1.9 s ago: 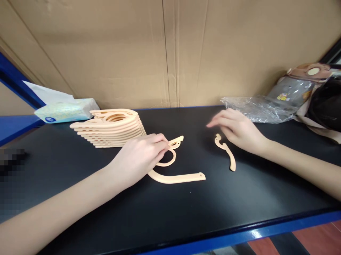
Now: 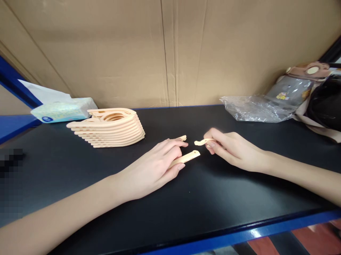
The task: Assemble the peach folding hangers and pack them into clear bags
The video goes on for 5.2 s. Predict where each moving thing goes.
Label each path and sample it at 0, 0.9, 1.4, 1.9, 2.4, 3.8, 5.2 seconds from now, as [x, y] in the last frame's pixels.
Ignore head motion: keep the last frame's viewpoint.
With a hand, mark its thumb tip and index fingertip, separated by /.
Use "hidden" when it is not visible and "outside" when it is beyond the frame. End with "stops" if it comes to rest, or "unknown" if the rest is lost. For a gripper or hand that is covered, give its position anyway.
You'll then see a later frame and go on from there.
small curved peach hanger piece: [205, 141] [206, 149] [207, 148] [207, 150] [208, 149] [208, 151] [205, 155]
left hand: [183, 163]/[179, 169] [184, 163]/[181, 168] [183, 164]/[183, 169] [184, 165]/[184, 169] [184, 165]/[182, 169] [184, 166]/[183, 171] [184, 167]/[186, 169]
right hand: [208, 145]/[210, 150] [202, 151]/[202, 158] [201, 156]/[211, 162] [201, 156]/[211, 164] [201, 155]/[212, 163] [201, 159]/[216, 168] [202, 158]/[209, 162]

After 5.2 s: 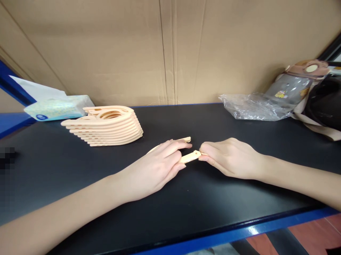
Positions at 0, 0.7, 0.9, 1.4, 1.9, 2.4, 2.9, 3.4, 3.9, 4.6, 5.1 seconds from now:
peach folding hanger: [178, 156] [178, 157] [178, 156] [177, 157] [177, 158] [169, 158] [170, 159] [171, 156] [174, 154] [175, 156] [176, 158]
small curved peach hanger piece: [204, 154] [205, 156] [208, 157] [209, 157] [211, 161] [211, 163] [201, 151] [186, 159] [180, 166] [186, 167] [183, 165]
left hand: [183, 165]/[184, 168] [184, 165]/[182, 169] [184, 165]/[180, 170] [184, 167]/[179, 172] [184, 168]/[179, 174] [170, 150]/[177, 145] [166, 144]/[170, 145] [164, 138]/[172, 138] [167, 141]/[172, 138] [171, 144]/[174, 142] [175, 149]/[177, 148]
right hand: [200, 156]/[207, 160] [200, 155]/[208, 155] [201, 155]/[208, 156] [202, 157]/[209, 162] [203, 160]/[209, 164] [205, 168]/[208, 168] [205, 167]/[203, 170] [202, 183]/[200, 177] [206, 179]/[196, 176] [206, 172]/[192, 173] [205, 163]/[195, 162]

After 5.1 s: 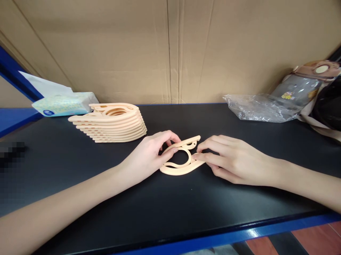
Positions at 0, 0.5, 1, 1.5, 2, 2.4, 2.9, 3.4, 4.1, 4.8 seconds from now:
peach folding hanger: [180, 157] [193, 163] [198, 164] [194, 163] [194, 153] [194, 154] [195, 156] [194, 158] [189, 162] [103, 103]
small curved peach hanger piece: [187, 164] [201, 163] [205, 157] [198, 154] [199, 143] [199, 143] [200, 145] [199, 146] [199, 152] [109, 99]
left hand: [180, 147]/[181, 147] [170, 150]/[186, 149] [179, 164]/[188, 154] [185, 178]/[189, 144] [183, 167]/[186, 140] [185, 170]/[187, 141] [186, 174]/[189, 145] [185, 174]/[190, 145] [184, 177]/[194, 146] [100, 111]/[105, 93]
right hand: [209, 162]/[198, 161] [209, 146]/[205, 145] [204, 173]/[192, 144] [205, 161]/[197, 142] [208, 150]/[218, 157] [207, 151]/[217, 158] [207, 152]/[217, 159] [206, 156]/[216, 161] [205, 152]/[204, 160] [205, 145]/[199, 151]

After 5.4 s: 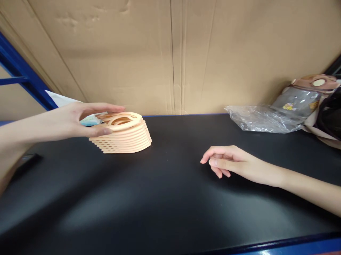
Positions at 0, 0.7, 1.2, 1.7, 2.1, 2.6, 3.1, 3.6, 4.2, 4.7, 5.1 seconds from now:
clear plastic bag: [263, 119] [263, 119] [263, 119] [263, 119] [263, 119] [263, 119] [263, 119] [263, 119] [263, 119] [260, 120] [214, 131]
left hand: [118, 127]/[122, 111] [121, 125]/[125, 111] [121, 125]/[125, 110] [108, 132]/[112, 111] [108, 135]/[112, 111] [104, 137]/[112, 111] [103, 137]/[111, 112] [127, 117]/[120, 86] [199, 173]/[199, 152] [196, 172]/[199, 153] [184, 150]/[186, 129]
right hand: [208, 161]/[203, 167] [207, 162]/[203, 168] [207, 164]/[203, 169] [207, 165]/[204, 170] [207, 165]/[204, 171] [207, 165]/[204, 170] [207, 166]/[204, 171] [208, 164]/[205, 169] [241, 124]/[245, 117] [259, 117]/[255, 118] [229, 144]/[223, 144]

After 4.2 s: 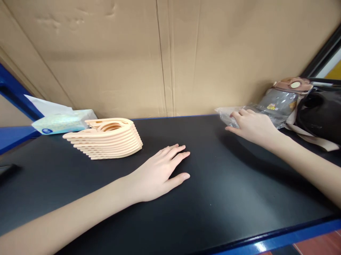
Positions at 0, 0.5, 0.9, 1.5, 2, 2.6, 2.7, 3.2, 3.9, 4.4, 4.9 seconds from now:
clear plastic bag: [246, 120] [245, 121] [199, 134] [196, 140] [201, 151] [201, 166] [203, 167] [204, 166] [208, 174] stops
left hand: [188, 175]/[189, 154] [185, 174]/[188, 156] [172, 153]/[175, 132] [166, 149]/[172, 145] [151, 153]/[169, 144] [179, 178]/[180, 159] [176, 180]/[179, 158] [174, 197]/[172, 149] [169, 201]/[170, 146] [171, 209]/[170, 146] [171, 209]/[170, 145]
right hand: [228, 125]/[232, 118] [243, 118]/[240, 119] [215, 146]/[210, 146] [211, 163]/[205, 152] [214, 188]/[216, 191] [213, 138]/[209, 138] [216, 137]/[215, 139] [209, 150]/[220, 156] [205, 190]/[186, 164] [209, 203]/[184, 160] unknown

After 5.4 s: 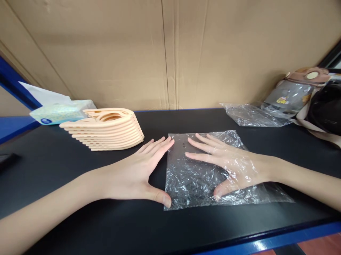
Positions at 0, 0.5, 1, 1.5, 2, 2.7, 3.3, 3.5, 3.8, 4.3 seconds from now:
peach folding hanger: [103, 118] [103, 118] [103, 118] [103, 118] [103, 118] [103, 118] [105, 116] [105, 111] [157, 138] [182, 170]
small curved peach hanger piece: hidden hidden hidden hidden hidden hidden hidden [113, 105] [166, 125] [193, 158]
clear plastic bag: [215, 169] [215, 170] [214, 171] [210, 172] [199, 170] [194, 165] stops
left hand: [171, 203]/[173, 140] [176, 184]/[171, 137] [169, 205]/[170, 138] [170, 206]/[169, 140] [158, 203]/[163, 141] [109, 124]/[110, 100] [111, 126]/[111, 110] [114, 124]/[110, 101] [165, 163]/[151, 120] [185, 189]/[183, 142]

